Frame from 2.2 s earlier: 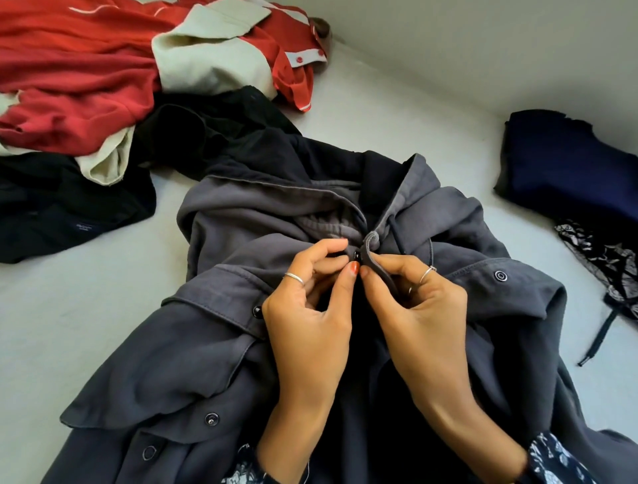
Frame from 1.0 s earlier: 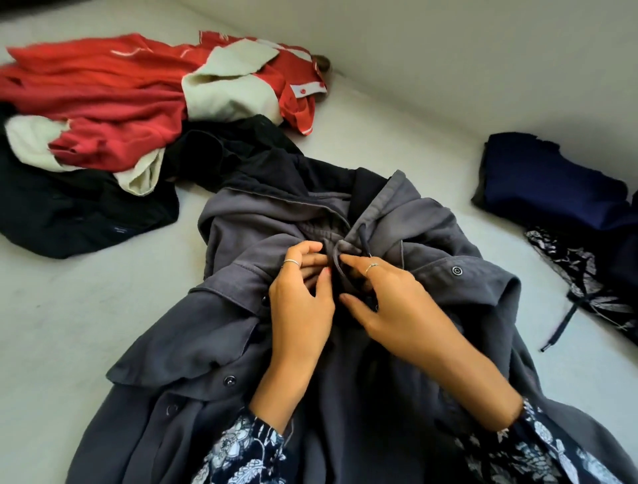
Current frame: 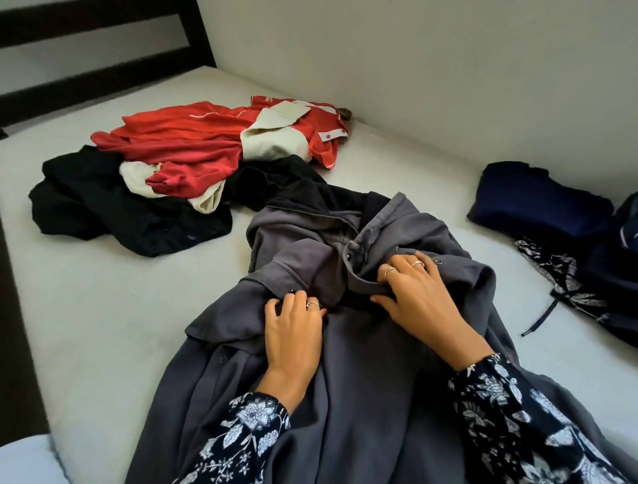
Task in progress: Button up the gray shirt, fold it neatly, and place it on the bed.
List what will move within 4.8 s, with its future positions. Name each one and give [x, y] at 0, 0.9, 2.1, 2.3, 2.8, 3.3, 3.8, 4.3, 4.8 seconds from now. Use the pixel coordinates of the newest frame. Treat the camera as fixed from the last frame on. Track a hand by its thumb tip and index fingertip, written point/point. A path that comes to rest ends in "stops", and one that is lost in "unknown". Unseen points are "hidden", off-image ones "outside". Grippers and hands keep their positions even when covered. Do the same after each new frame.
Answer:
gray hooded button-up shirt: [354, 344] [369, 368] [370, 381] [369, 381] [345, 377] [372, 362] [360, 365] [358, 380] [362, 382]
left hand: [318, 318]/[310, 314] [355, 313]/[350, 306] [352, 319]/[350, 309] [350, 320]/[358, 312] [360, 314]/[364, 320] [376, 251]/[372, 262] [334, 291]/[337, 301] [338, 374]/[329, 337] [332, 372]/[329, 371]
right hand: [378, 309]/[386, 289] [366, 323]/[364, 312] [366, 331]/[362, 321] [362, 335]/[358, 327] [358, 347]/[349, 334] [408, 315]/[410, 312] [383, 365]/[400, 369] [373, 384]/[383, 377] [374, 383]/[383, 375]

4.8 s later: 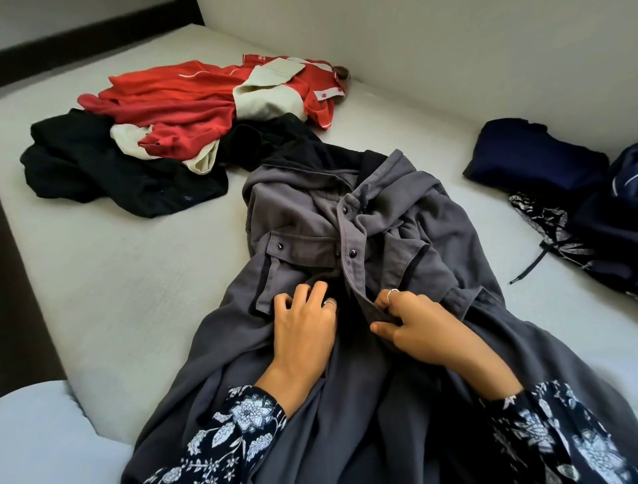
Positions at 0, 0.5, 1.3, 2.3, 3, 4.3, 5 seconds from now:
gray hooded button-up shirt: [357, 324] [366, 331] [356, 347] [358, 344] [353, 318] [378, 300] [385, 311]
left hand: [329, 318]/[326, 317] [329, 309]/[323, 306] [347, 319]/[352, 318] [343, 323]/[353, 332] [339, 321]/[348, 331] [339, 233]/[351, 252] [364, 338]/[356, 322]
right hand: [368, 323]/[377, 316] [380, 305]/[379, 301] [354, 339]/[349, 328] [352, 349]/[354, 344] [352, 366]/[335, 333] [408, 291]/[396, 289] [420, 286]/[410, 288]

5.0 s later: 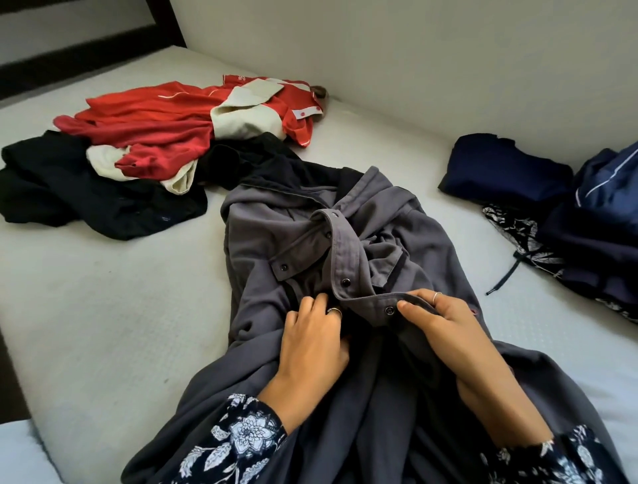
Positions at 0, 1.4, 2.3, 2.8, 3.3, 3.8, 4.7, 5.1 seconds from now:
gray hooded button-up shirt: [364, 329] [364, 364] [358, 332] [360, 353] [372, 313] [353, 338] [354, 364] [374, 331]
left hand: [346, 357]/[336, 340] [365, 353]/[357, 339] [372, 349]/[372, 353] [370, 259]/[358, 278] [397, 197]/[380, 208] [313, 338]/[328, 325] [320, 354]/[315, 350] [324, 179]/[319, 182]
right hand: [397, 303]/[386, 306] [383, 399]/[369, 357] [352, 394]/[341, 355] [372, 363]/[391, 349] [413, 274]/[420, 277] [384, 356]/[387, 365] [372, 370]/[382, 379] [467, 193]/[444, 199]

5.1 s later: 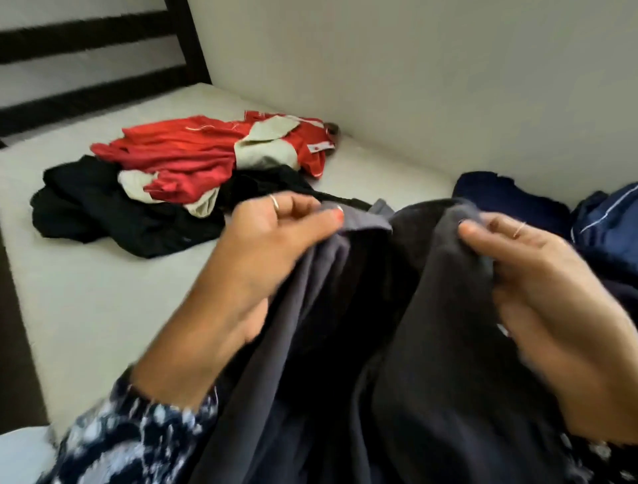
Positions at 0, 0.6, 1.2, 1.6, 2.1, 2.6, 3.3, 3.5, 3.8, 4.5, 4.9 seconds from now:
gray hooded button-up shirt: [379, 344] [414, 398] [383, 406] [382, 393] [385, 394] [399, 375] [399, 362] [407, 361] [398, 362] [387, 352] [403, 359]
left hand: [339, 211]/[336, 215] [422, 362]/[417, 335] [421, 342]/[430, 373] [407, 360]/[415, 375] [410, 337]/[408, 346] [422, 204]/[411, 213] [396, 292]/[400, 265] [401, 337]/[406, 326] [395, 314]/[386, 296] [385, 271]/[381, 271] [433, 248]/[421, 256]
right hand: [459, 228]/[440, 232] [417, 362]/[430, 376] [397, 378]/[393, 349] [394, 391]/[378, 372] [406, 376]/[414, 381] [458, 305]/[465, 307] [436, 318]/[436, 322] [436, 319]/[433, 320] [436, 325]/[426, 319] [459, 284]/[468, 286] [441, 261]/[450, 264]

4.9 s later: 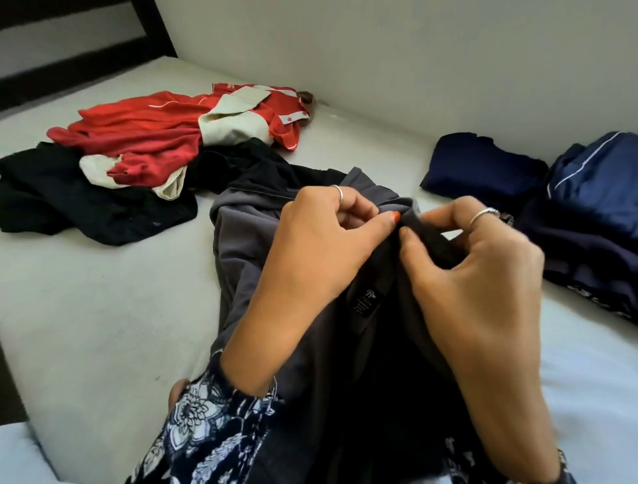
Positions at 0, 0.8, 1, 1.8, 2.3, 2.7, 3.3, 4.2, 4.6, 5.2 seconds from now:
gray hooded button-up shirt: [369, 329] [375, 324] [366, 325] [350, 327] [339, 316] [338, 333] [337, 312] [342, 225] [338, 102] [364, 267]
left hand: [396, 212]/[385, 222] [387, 246]/[397, 245] [391, 232]/[399, 252] [360, 258]/[358, 258] [317, 429]/[312, 416] [316, 304]/[317, 316] [219, 225]/[216, 219] [156, 67]/[165, 52] outside [248, 185]/[235, 187]
right hand: [404, 225]/[412, 227] [397, 257]/[395, 241] [384, 264]/[382, 249] [414, 278]/[395, 266] [405, 254]/[399, 242] [382, 233]/[375, 234] [403, 212]/[409, 200] [461, 107]/[462, 98] outside [473, 167]/[479, 180]

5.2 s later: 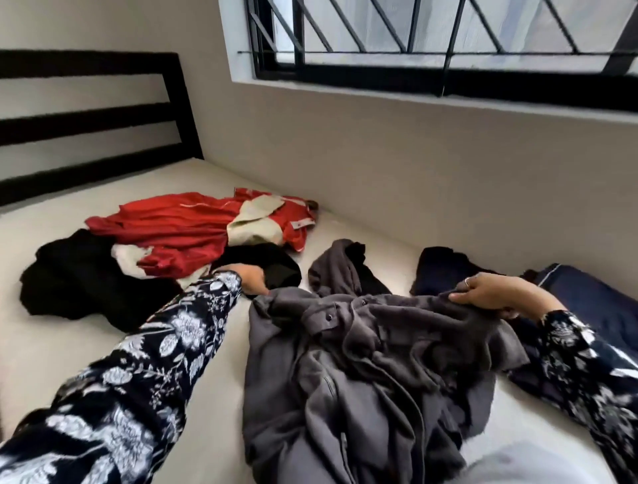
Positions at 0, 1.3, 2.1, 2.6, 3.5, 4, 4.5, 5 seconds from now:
gray hooded button-up shirt: [364, 374] [371, 200] [391, 51] [416, 101] [343, 118] [346, 119] [382, 78] [486, 60]
left hand: [268, 294]/[254, 292] outside outside outside outside outside outside outside
right hand: [447, 295]/[453, 305] outside outside outside outside outside outside unknown

